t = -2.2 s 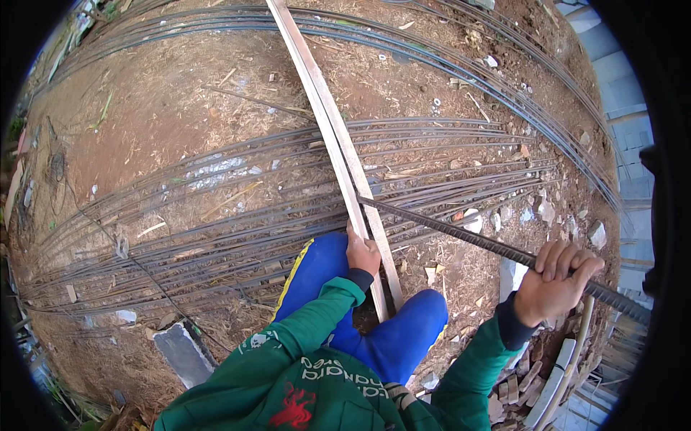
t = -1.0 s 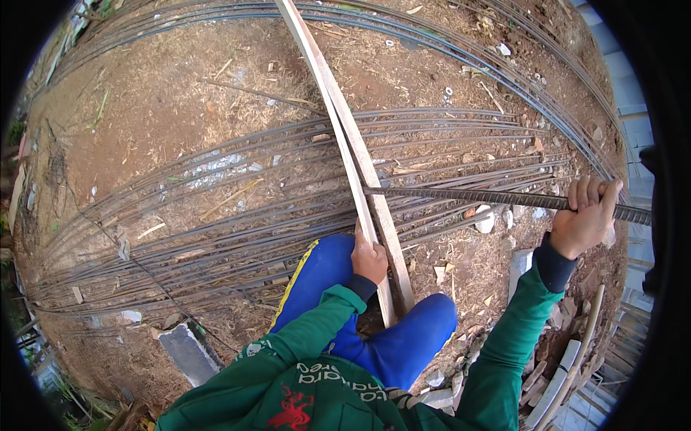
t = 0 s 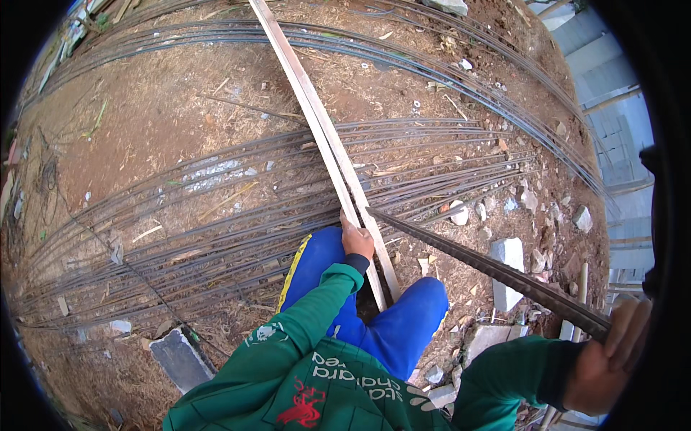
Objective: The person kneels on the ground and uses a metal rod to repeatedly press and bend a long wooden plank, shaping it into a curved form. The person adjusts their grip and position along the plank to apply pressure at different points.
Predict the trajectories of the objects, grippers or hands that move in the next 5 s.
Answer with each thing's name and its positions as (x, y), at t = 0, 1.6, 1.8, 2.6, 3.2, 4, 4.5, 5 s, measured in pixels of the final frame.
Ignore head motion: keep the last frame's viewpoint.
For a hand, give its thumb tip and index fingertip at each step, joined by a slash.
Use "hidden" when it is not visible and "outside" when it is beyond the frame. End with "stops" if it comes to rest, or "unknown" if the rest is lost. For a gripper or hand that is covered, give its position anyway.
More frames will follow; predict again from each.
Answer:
ribbed metal pry rod: (497, 269) hidden (499, 259) (476, 164) (478, 175) (465, 193) (450, 214) (479, 159)

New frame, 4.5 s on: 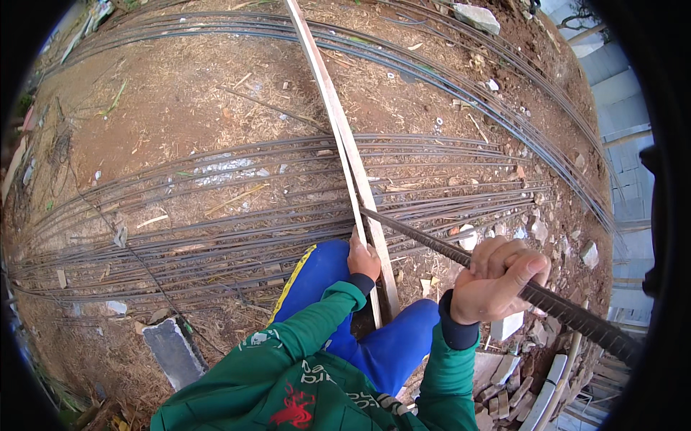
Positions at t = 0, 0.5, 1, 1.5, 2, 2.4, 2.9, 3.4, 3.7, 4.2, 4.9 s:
ribbed metal pry rod: (459, 255) (497, 191) (489, 198) (506, 239) (505, 311) (459, 248) (502, 196) (496, 193) (488, 199) (505, 255) (454, 222)
right hand: (543, 261)/(511, 274) (568, 163)/(557, 175) (563, 171)/(553, 181) (591, 235)/(570, 238) unknown

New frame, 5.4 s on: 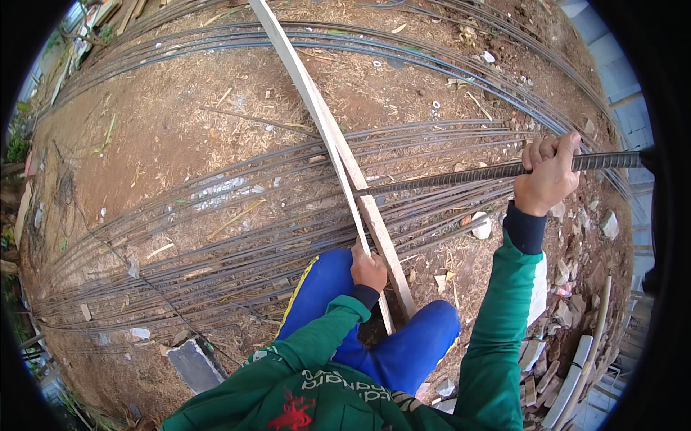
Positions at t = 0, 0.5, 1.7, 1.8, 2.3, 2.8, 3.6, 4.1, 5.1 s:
ribbed metal pry rod: (497, 172) (494, 164) (524, 324) (510, 329) (454, 240) (500, 162) (512, 211) (509, 228) (545, 309)
long split wooden plank: (324, 121) (320, 113) (311, 108) (310, 108) (313, 108) (320, 107) (310, 102) (307, 98) (319, 105)
left hand: (371, 254)/(357, 238) (370, 255)/(358, 243) (367, 251)/(354, 236) (367, 252)/(354, 236) (393, 281)/(390, 272) (391, 285)/(380, 287) (386, 290)/(377, 287) (389, 284)/(380, 280) (387, 278)/(379, 276)
right hand: (579, 134)/(557, 159) (569, 116)/(556, 135) unknown

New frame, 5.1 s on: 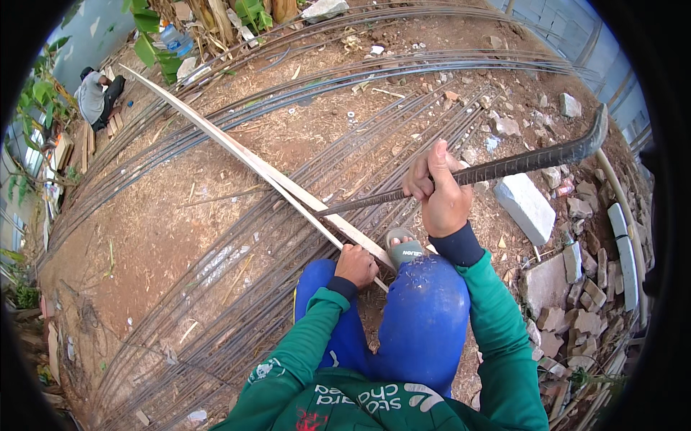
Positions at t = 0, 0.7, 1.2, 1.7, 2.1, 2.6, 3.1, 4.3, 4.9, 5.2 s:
ribbed metal pry rod: (466, 177) (403, 121) (333, 123) (362, 104) (356, 104) (339, 93) (312, 99) (310, 63) (366, 90) (359, 91)
long split wooden plank: (252, 162) (249, 160) (242, 152) (239, 149) stops
left hand: (374, 265)/(368, 267) (372, 273)/(372, 271) (361, 240)/(353, 246) (355, 244)/(347, 251) (354, 243)/(348, 250) (345, 236)/(331, 222) (332, 241)/(310, 234) stops
right hand: (441, 143)/(424, 176) (508, 7)/(506, 35) (366, 68)/(359, 102) (400, 39)/(390, 66) outside/(490, 41) (317, 79)/(315, 106) (334, 37)/(332, 66) outside/(347, 1) (397, 40)/(390, 59) (389, 38)/(379, 60)

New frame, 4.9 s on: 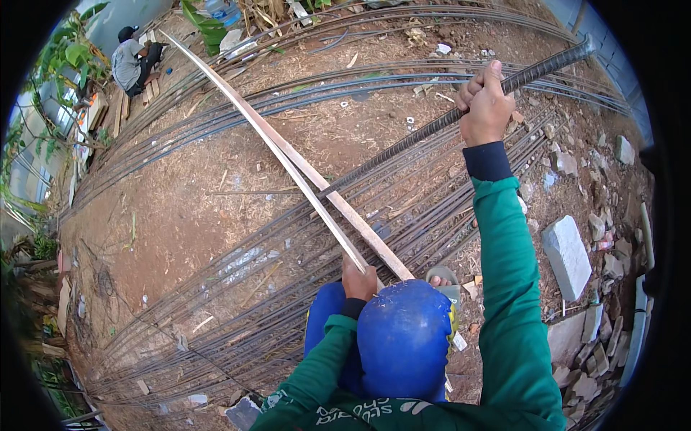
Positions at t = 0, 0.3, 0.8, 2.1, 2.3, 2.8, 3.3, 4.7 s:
ribbed metal pry rod: (448, 119) (446, 127) (372, 157) (439, 119) (453, 123) (445, 200) (403, 238) (421, 96)
long split wooden plank: (276, 143) (275, 143) (278, 150) (275, 143) (278, 146) (286, 163) (284, 173) (276, 155)
left hand: (367, 268)/(344, 251) (365, 267)/(346, 254) (366, 268)/(346, 256) (370, 268)/(344, 252) (371, 268)/(346, 251) (382, 256)/(347, 238) (363, 238)/(340, 234) (340, 256)/(335, 252)
right hand: (498, 62)/(484, 85) (498, 64)/(479, 92) (442, 40)/(418, 101) (493, 64)/(484, 77) (503, 72)/(492, 91) (502, 150)/(487, 181) (452, 185)/(438, 223) (476, 28)/(449, 49)

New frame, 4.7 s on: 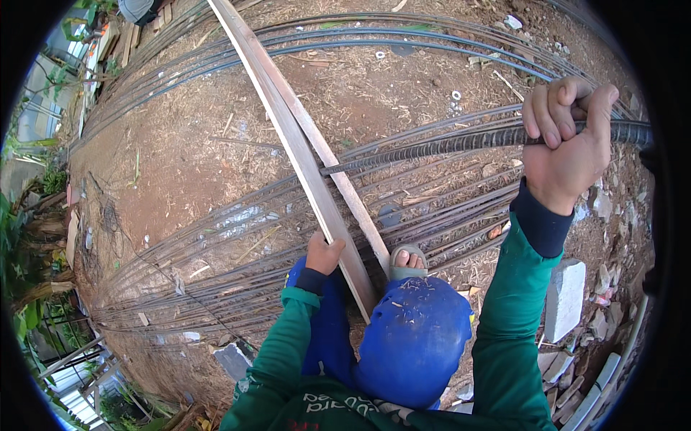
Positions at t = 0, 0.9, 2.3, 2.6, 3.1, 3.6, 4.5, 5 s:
ribbed metal pry rod: (491, 138) hidden (353, 385) (378, 244) (428, 92) (175, 304) (406, 63) (454, 72)
long split wooden plank: (285, 113) (280, 100) (273, 92) (272, 92) (268, 87) stops
left hand: (339, 242)/(336, 233) (354, 225)/(345, 229) (352, 226)/(342, 230) (350, 227)/(340, 227) (336, 209)/(328, 203) (340, 208)/(329, 196) (337, 213)/(328, 205) (333, 214)/(326, 203)

